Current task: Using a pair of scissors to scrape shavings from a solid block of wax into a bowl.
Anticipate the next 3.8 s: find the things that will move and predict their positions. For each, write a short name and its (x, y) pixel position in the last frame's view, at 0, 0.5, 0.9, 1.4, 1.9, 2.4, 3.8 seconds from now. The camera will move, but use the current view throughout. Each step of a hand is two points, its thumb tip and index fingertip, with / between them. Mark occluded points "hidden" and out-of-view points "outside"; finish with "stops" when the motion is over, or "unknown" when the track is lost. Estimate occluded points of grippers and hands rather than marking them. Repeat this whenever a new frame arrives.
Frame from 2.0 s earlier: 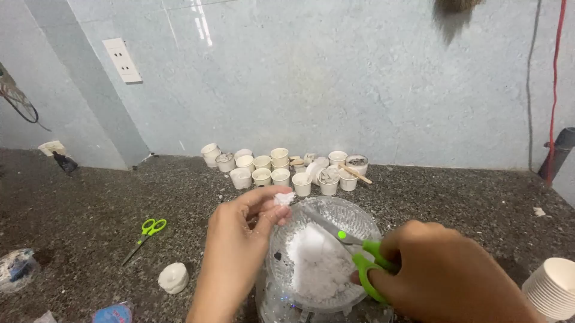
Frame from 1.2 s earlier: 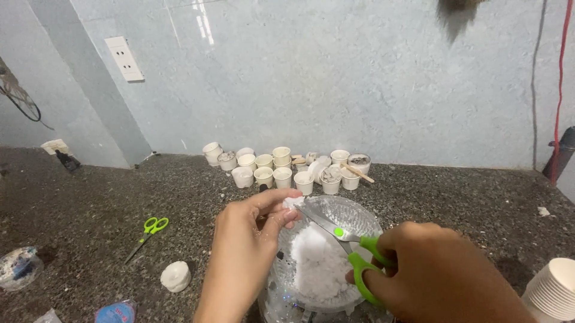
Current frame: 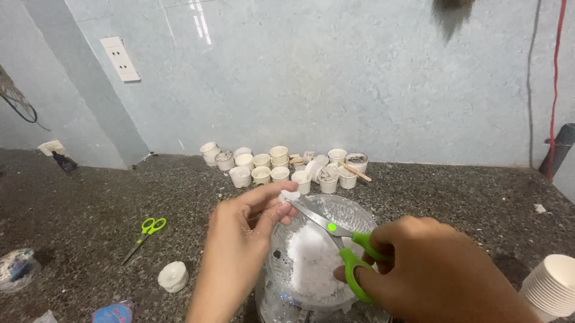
right hand: (347, 274)/(398, 281) (359, 263)/(405, 275) (357, 263)/(392, 273) (352, 273)/(393, 282) (366, 271)/(403, 281) (365, 269)/(398, 277) (357, 279)/(396, 284)

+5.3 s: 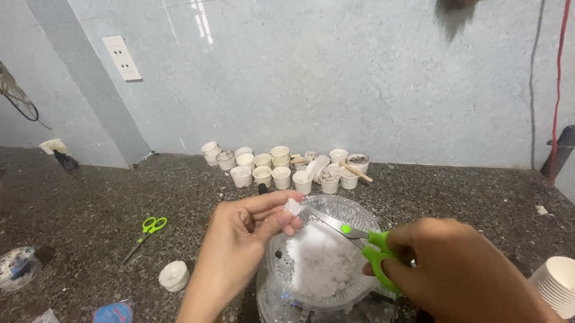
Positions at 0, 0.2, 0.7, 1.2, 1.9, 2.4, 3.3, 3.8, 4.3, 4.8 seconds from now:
large green-handled scissors: (354, 236) (352, 234) (349, 242) (341, 238) (343, 234) (344, 238) (352, 237) (344, 239) (341, 242) (348, 247)
small white wax chunk: (293, 207) (291, 203) (278, 191) (282, 190) (283, 193) (287, 193) (288, 198) (287, 196) (284, 199) (289, 204)
left hand: (290, 211)/(304, 194) (289, 209)/(301, 190) (283, 199)/(272, 191) (275, 192)/(282, 180) (276, 193)/(295, 184) (282, 196)/(298, 178) (285, 200)/(301, 188) (283, 201)/(296, 184) (280, 204)/(296, 187) (285, 209)/(300, 192)
right hand: (375, 261)/(407, 274) (369, 261)/(400, 271) (352, 281)/(390, 287) (353, 269)/(398, 285) (355, 266)/(399, 279) (357, 276)/(375, 280) (371, 267)/(408, 279) (353, 281)/(391, 292) (340, 286)/(394, 297) (370, 277)/(405, 296)

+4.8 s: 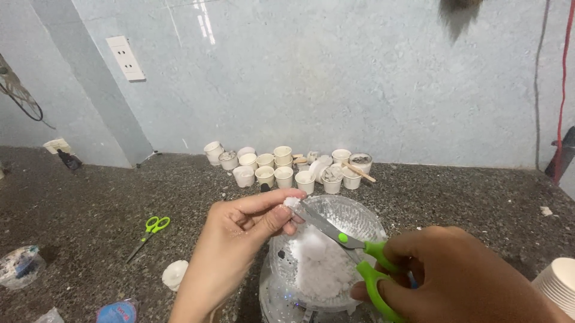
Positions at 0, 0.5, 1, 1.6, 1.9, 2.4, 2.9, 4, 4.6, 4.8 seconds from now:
left hand: (288, 208)/(303, 192) (292, 212)/(304, 196) (295, 209)/(307, 192) (288, 199)/(303, 185) (285, 200)/(301, 185) (291, 209)/(304, 196) (290, 205)/(306, 197) (293, 202)/(304, 192) (297, 205)/(305, 200) (294, 200)/(305, 211)
right hand: (373, 278)/(408, 297) (361, 289)/(404, 292) (380, 270)/(419, 287) (351, 280)/(396, 287) (349, 286)/(398, 293) (368, 280)/(406, 289) (372, 272)/(398, 281) (360, 278)/(401, 289) (368, 273)/(415, 285) (374, 278)/(404, 284)

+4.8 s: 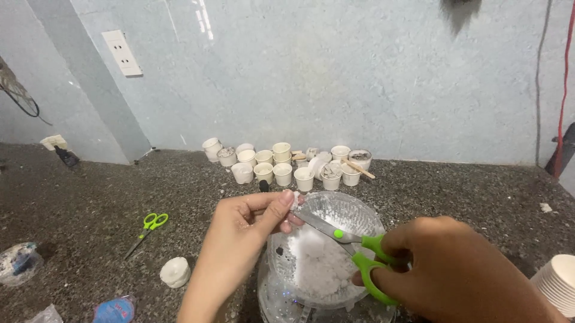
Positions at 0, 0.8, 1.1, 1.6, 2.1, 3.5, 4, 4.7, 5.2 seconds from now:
large green-handled scissors: (347, 241) (350, 241) (348, 240) (353, 235) (353, 236) (354, 234) (347, 235) (346, 250) (360, 240)
small white wax chunk: (296, 198) (297, 197) (299, 197) (291, 191) (295, 191) (298, 196) (294, 197) (307, 213) (284, 190)
left hand: (293, 196)/(303, 208) (294, 197)/(302, 197) (297, 199)/(303, 194) (282, 187)/(301, 179) (291, 198)/(305, 181) (291, 196)/(311, 187) (286, 195)/(309, 187) (299, 217)/(306, 233) (278, 188)/(277, 214)
right hand: (373, 274)/(404, 280) (374, 267)/(402, 280) (368, 270)/(399, 279) (364, 269)/(396, 283) (365, 264)/(399, 285) (363, 264)/(413, 281) (363, 262)/(403, 282) (347, 272)/(362, 304) (362, 267)/(357, 281)

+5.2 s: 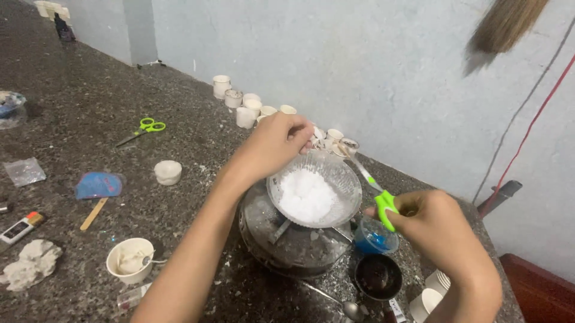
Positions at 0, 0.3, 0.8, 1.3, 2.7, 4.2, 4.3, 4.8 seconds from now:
large green-handled scissors: (377, 189) (390, 187) (381, 206) (386, 195) (366, 197) (372, 181) (373, 181) (362, 180)
small white wax chunk: (316, 134) (305, 132) (305, 145) (301, 125) (314, 158) (323, 146) stops
left hand: (310, 131)/(307, 155) (300, 137)/(310, 139) (300, 144)/(309, 154) (296, 128)/(303, 131) (311, 161)/(320, 158) (326, 153)/(330, 138) (327, 153)/(331, 139) (324, 153)/(330, 149)
right hand: (376, 212)/(368, 225) (393, 210)/(380, 220) (370, 227)/(415, 250) (379, 217)/(398, 246) (369, 222)/(404, 248) (366, 208)/(400, 232) (365, 207)/(399, 232) (355, 209)/(403, 231)

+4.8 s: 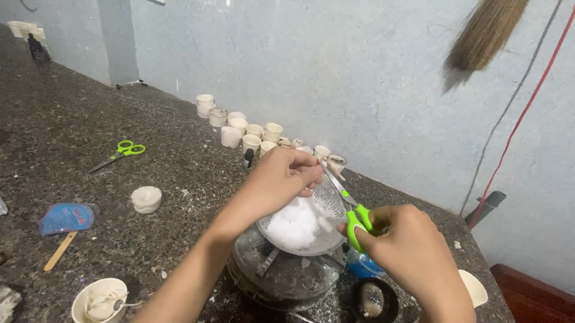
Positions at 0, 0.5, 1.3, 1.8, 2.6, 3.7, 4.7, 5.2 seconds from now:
large green-handled scissors: (350, 203) (352, 208) (349, 215) (346, 219) (354, 215) (346, 222) (352, 215) (349, 215)
small white wax chunk: (322, 165) (319, 173) (316, 170) (311, 167) (317, 172) (317, 176) (314, 171) (312, 174)
left hand: (322, 172)/(327, 169) (317, 176)/(322, 173) (313, 172)/(320, 170) (309, 169)/(314, 165) (313, 174)/(318, 172) (317, 177)/(322, 176) (313, 175)/(321, 169) (311, 178)/(320, 171)
right hand: (340, 227)/(380, 254) (346, 233)/(391, 251) (348, 241)/(349, 261) (348, 245)/(359, 267) (344, 240)/(365, 263) (344, 248)/(380, 267) (342, 242)/(360, 262) (350, 243)/(378, 266)

